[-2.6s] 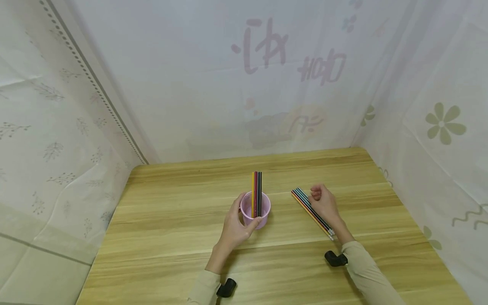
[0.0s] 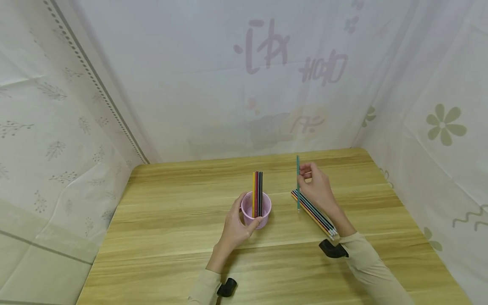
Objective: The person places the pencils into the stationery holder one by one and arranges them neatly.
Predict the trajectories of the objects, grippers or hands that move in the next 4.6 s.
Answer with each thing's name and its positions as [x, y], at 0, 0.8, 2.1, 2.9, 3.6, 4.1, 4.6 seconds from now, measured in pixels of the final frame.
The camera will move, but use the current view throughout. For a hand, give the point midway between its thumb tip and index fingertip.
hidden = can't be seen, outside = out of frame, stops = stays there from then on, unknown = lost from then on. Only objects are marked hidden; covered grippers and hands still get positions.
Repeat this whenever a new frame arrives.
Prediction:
teal pencil: [298, 183] [278, 174] [255, 187] [252, 194] stops
right hand: [295, 173] [277, 166] [251, 183] [254, 187] [274, 182] [288, 185] [298, 191]

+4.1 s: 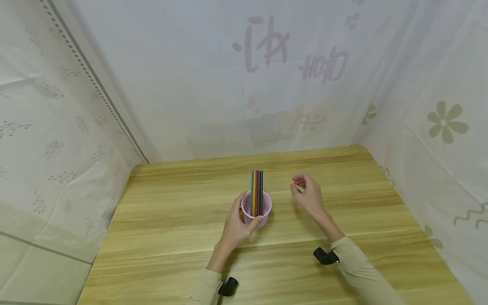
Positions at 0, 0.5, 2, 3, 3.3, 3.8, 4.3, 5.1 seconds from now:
dark blue striped pencil: hidden hidden [316, 202] [316, 195] [312, 191] [303, 184] [294, 174] [278, 171]
right hand: [288, 184] [298, 190] [309, 197] [309, 184] [306, 180] [300, 173] [293, 166] [277, 165]

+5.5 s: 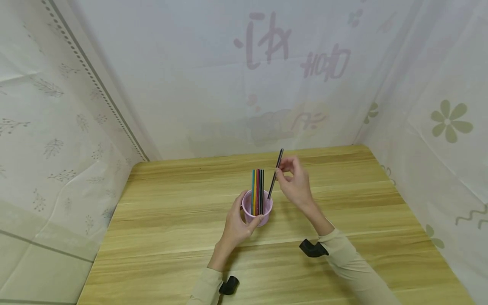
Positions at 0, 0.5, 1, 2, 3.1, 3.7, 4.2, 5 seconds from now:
dark blue striped pencil: [275, 175] [270, 184] [267, 188] [265, 192] stops
teal pencil: [315, 209] [315, 209] [315, 209] [315, 209] [315, 209] [315, 209] [313, 202] [316, 197]
right hand: [274, 168] [268, 175] [264, 180] [286, 187] [304, 194] [308, 198] [307, 199] [308, 186]

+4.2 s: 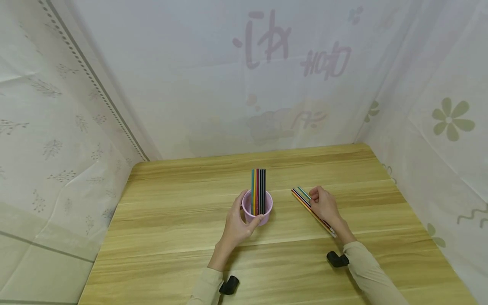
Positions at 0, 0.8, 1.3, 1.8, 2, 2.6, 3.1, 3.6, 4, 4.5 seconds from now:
teal pencil: [313, 202] [316, 197] [307, 191] [297, 181] [291, 178] [268, 173] [256, 178] [250, 187] stops
right hand: [307, 199] [308, 186] [302, 179] [294, 171] [289, 168] [266, 162] [251, 170] [246, 179] [249, 179] [263, 175]

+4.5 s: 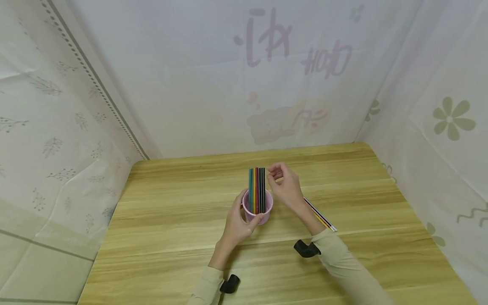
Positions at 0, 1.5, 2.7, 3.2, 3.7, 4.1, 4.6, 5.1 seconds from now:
dark blue striped pencil: [319, 213] [319, 213] [312, 201] [315, 197] [312, 191] [304, 181] [295, 170] [278, 168]
yellow pencil: [320, 219] [320, 219] [312, 214] [305, 219] [299, 225] [291, 232] stops
right hand: [264, 174] [302, 188] [308, 199] [311, 193] [308, 184] [302, 176] [294, 167] [276, 165]

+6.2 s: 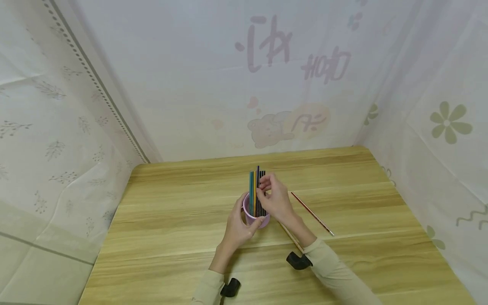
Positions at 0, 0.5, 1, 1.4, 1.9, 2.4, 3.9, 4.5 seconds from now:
red striped pencil: [313, 213] [313, 213] [313, 213] [313, 213] [313, 213] [309, 210] [294, 195] [282, 182]
right hand: [254, 187] [261, 187] [280, 184] [293, 186] [298, 194] [300, 204] [288, 183] [279, 171]

